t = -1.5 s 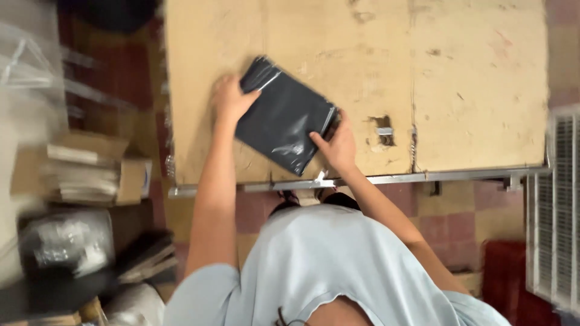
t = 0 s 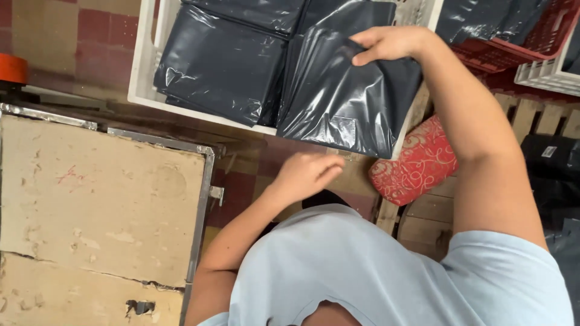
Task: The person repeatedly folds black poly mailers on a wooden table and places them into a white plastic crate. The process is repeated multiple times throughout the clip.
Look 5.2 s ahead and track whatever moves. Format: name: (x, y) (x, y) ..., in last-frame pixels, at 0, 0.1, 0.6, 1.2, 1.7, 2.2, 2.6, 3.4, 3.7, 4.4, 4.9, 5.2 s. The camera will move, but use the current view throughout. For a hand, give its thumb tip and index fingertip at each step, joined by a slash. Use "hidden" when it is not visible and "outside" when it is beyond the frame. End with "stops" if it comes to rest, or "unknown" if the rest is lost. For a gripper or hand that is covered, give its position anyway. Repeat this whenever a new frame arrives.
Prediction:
black poly mailer bundle: (343, 93) (341, 89) (329, 84) (334, 91) (293, 145) hidden hidden hidden hidden hidden hidden hidden
left hand: (339, 167)/(342, 166) (324, 139)/(327, 141) (302, 129)/(308, 85) (295, 131)/(309, 78) (203, 245)/(199, 239) outside outside outside outside outside outside outside
right hand: (354, 64)/(341, 63) (341, 65)/(329, 67) (346, 143)/(330, 88) (345, 144)/(329, 89) (215, 230)/(206, 223) (136, 296)/(121, 272) (140, 290)/(124, 273) (141, 288)/(126, 269) (141, 287)/(125, 269) (141, 285)/(126, 268) (115, 284)/(119, 271) (61, 267)/(65, 260)

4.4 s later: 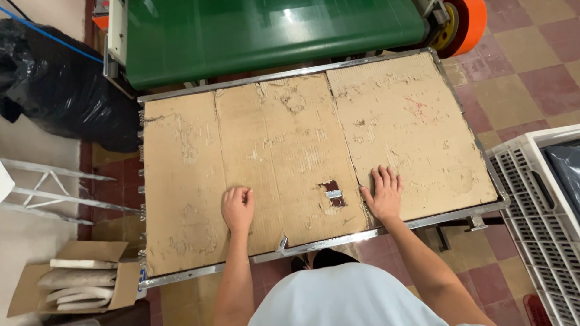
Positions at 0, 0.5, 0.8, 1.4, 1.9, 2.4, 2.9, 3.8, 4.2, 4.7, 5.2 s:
black poly mailer bundle: hidden hidden hidden hidden (207, 43) (205, 102) (232, 214) (232, 181) (234, 167) (226, 164) (233, 191)
black poly mailer bundle: hidden hidden hidden hidden (352, 19) (372, 92) (400, 130) stops
left hand: (250, 191)/(247, 194) (243, 175)/(244, 177) (241, 133)/(240, 133) (221, 85)/(228, 91) (198, 82)/(212, 87) (198, 136)/(198, 143) (165, 284)/(177, 277) (141, 198)/(147, 188) (180, 164)/(168, 155) (181, 241)/(175, 246) (185, 254)/(183, 262)
right hand: (361, 187)/(373, 170) (356, 166)/(360, 164) (357, 122)/(357, 121) (358, 75)/(355, 77) (358, 46)/(350, 65) (399, 135)/(392, 138) (315, 212)/(324, 209) (304, 138)/(308, 146) (279, 121)/(289, 113) (303, 196)/(308, 198) (308, 227)/(318, 222)

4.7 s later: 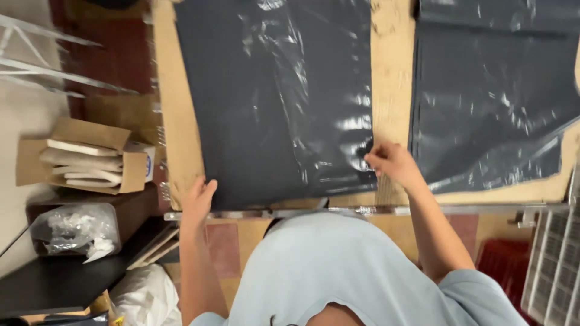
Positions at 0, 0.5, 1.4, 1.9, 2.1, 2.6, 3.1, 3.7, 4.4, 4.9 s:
black poly mailer bundle: (281, 100) (283, 132) (283, 102) (284, 101) (287, 134) (292, 158) (286, 114) (291, 116) (299, 154) (279, 134)
left hand: (214, 179)/(203, 177) (215, 188)/(212, 196) (308, 142)/(303, 113) (254, 82)/(285, 88) (201, 96)/(264, 92) (208, 117)/(188, 108) (261, 82)/(249, 61) (265, 153)/(249, 126) (248, 127)/(267, 153) (240, 134)/(225, 131)
right hand: (367, 159)/(372, 162) (358, 190)/(370, 186) (334, 54)/(324, 20) (335, 23)/(340, 16) (357, 95)/(345, 87) (348, 149)/(349, 139) (318, 56)/(320, 47) (279, 132)/(278, 108) (318, 196)/(315, 200) (421, 162)/(425, 156)

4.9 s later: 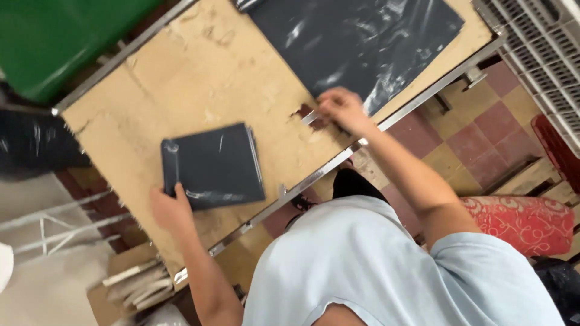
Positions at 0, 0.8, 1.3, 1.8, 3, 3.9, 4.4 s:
black poly mailer bundle: (358, 45) outside outside (385, 75) (328, 17) (348, 52) (354, 52)
left hand: (179, 186)/(166, 191) (322, 83)/(339, 69) (334, 83)/(328, 61) (409, 188)/(396, 178) (267, 25)/(264, 33) (262, 68)/(276, 71) (342, 53)/(323, 35)
right hand: (316, 108)/(317, 101) outside outside (543, 80)/(533, 77) outside (405, 35)/(406, 41) (329, 57)/(324, 28)

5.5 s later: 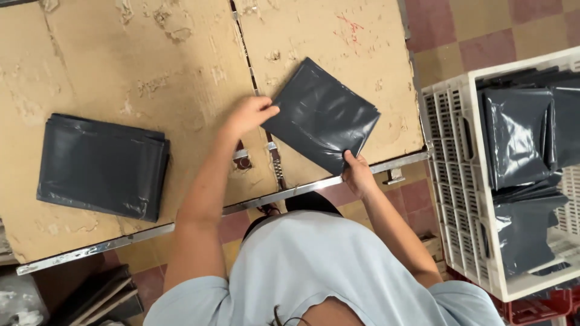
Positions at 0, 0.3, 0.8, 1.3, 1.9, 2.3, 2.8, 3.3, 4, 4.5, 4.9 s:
black poly mailer bundle: (322, 115) (325, 114) (286, 142) (91, 173) (81, 172) (109, 175) (268, 218) (518, 249) (562, 199) (549, 201) (552, 206)
left hand: (277, 112)/(268, 115) (293, 106)/(272, 95) (219, 177)/(216, 178) (48, 161)/(32, 161) (74, 160)/(28, 147) (79, 140)/(65, 137) (249, 202)/(251, 197) (530, 212)/(536, 193) (573, 172)/(570, 157) (558, 184)/(567, 168) (509, 247)/(536, 234)
right hand: (345, 149)/(340, 152) (346, 147)/(343, 152) (282, 132)/(292, 112) (143, 174)/(147, 167) (102, 232)/(83, 202) (106, 220)/(98, 180) (297, 222)/(290, 197) (554, 310)/(538, 274) (551, 221)/(556, 223) (534, 223)/(542, 230) (522, 192)/(545, 179)

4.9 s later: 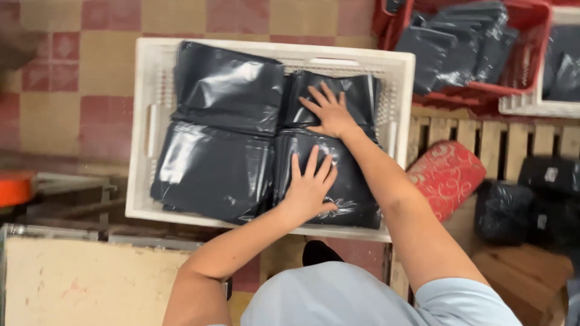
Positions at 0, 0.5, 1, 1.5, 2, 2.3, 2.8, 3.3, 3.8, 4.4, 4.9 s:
black poly mailer bundle: (332, 104) (321, 138) hidden hidden hidden hidden hidden hidden hidden hidden hidden
black poly mailer bundle: hidden hidden hidden outside (34, 293) (143, 223) stops
left hand: (334, 209)/(334, 170) (258, 245)/(251, 225) outside outside outside outside outside outside outside outside outside
right hand: (307, 130)/(300, 100) (271, 119)/(269, 114) outside outside outside outside outside outside outside outside outside

